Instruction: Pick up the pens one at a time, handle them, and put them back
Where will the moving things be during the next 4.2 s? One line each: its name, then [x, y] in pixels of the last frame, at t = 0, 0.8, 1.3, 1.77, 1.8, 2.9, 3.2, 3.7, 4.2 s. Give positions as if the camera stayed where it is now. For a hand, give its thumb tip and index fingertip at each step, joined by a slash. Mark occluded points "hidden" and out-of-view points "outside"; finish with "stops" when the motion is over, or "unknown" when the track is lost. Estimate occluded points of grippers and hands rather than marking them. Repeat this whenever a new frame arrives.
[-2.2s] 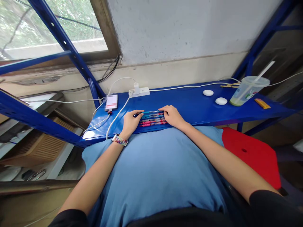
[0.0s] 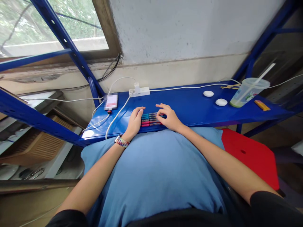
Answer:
red pen with dark core: [151, 125] [151, 114] [151, 110] [151, 111] [151, 111] [153, 109] [152, 109] [150, 110] [152, 107]
left hand: [142, 110]/[146, 109] [148, 114]/[149, 115] [144, 112]/[145, 111] [142, 112]/[144, 114] [142, 112]/[143, 114] [144, 110]/[144, 113] [144, 111]/[143, 112] [138, 106]/[138, 122] [141, 109]/[141, 109]
right hand: [157, 117]/[156, 119] [156, 115]/[155, 117] [160, 108]/[160, 108] [159, 109]/[159, 109] [159, 109]/[159, 109] [161, 106]/[162, 106] [161, 106]/[163, 106] [161, 107]/[162, 106] [165, 104]/[166, 104]

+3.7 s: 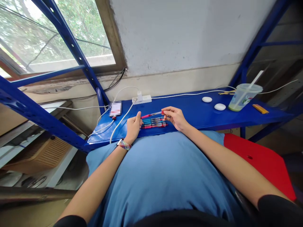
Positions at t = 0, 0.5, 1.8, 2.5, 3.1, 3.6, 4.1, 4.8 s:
left hand: [141, 111]/[141, 126] [144, 114]/[144, 114] [145, 116]/[143, 113] [143, 115]/[142, 113] [143, 114]/[142, 113] [146, 115]/[146, 117] [147, 119]/[146, 112] [148, 117]/[148, 115]
right hand: [162, 112]/[163, 111] [166, 109]/[168, 109] [170, 110]/[169, 108] [171, 109]/[171, 108] [171, 108]/[171, 108] [163, 110]/[165, 110] stops

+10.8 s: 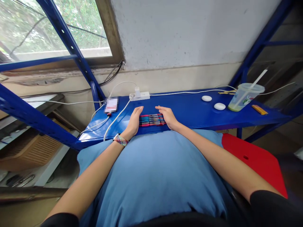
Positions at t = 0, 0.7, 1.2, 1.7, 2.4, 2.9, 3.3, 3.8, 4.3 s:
pink pen with red core: [151, 124] [149, 128] [149, 129] [151, 118] [151, 112] [151, 110] [151, 109] [150, 110] [153, 107]
left hand: [140, 108]/[144, 107] [139, 111]/[143, 112] [140, 112]/[144, 114] [148, 116]/[149, 118] [144, 113]/[144, 115] [142, 110]/[142, 113] [144, 111]/[143, 110] [138, 107]/[139, 119] [138, 109]/[137, 107]
right hand: [159, 111]/[153, 108] [154, 123]/[153, 125] [154, 130]/[153, 130] [155, 119]/[153, 120] [158, 110]/[158, 110] [158, 109]/[158, 108] [161, 107]/[161, 106] [161, 106]/[163, 106] [168, 101]/[171, 103]

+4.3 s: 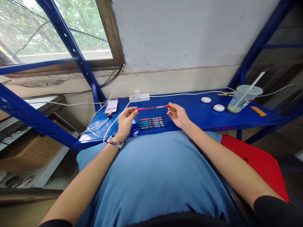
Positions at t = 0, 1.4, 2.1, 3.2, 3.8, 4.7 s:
left hand: [138, 110]/[137, 108] [140, 109]/[140, 120] [144, 113]/[143, 107] [146, 114]/[146, 113] [144, 113]/[143, 110] [145, 113]/[143, 110]
right hand: [168, 102]/[171, 105] [160, 106]/[164, 110] [160, 106]/[164, 109] [160, 107]/[162, 110] [163, 106]/[154, 106] [165, 106]/[161, 103]

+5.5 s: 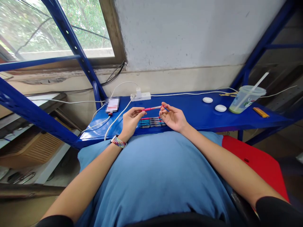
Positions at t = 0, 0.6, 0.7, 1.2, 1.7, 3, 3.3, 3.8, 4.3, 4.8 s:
pink pen with red core: [153, 108] [154, 107] [154, 107] [151, 112] [151, 116] stops
dark grey pen: [152, 126] [152, 126] [152, 126] [152, 126] [152, 126] [152, 126] [152, 126] [152, 126] [150, 125] [153, 113]
left hand: [146, 111]/[144, 109] [146, 112]/[145, 109] [146, 112]/[145, 110] [143, 114]/[145, 111] [140, 117]/[146, 114] [142, 110]/[147, 110] unknown
right hand: [166, 105]/[164, 102] [166, 106]/[164, 100] [167, 105]/[163, 100] [161, 112]/[158, 111] [163, 115]/[157, 115] [159, 114]/[153, 110] [158, 116]/[154, 116] [157, 127]/[154, 129] [156, 124]/[155, 125] [159, 110]/[159, 112]

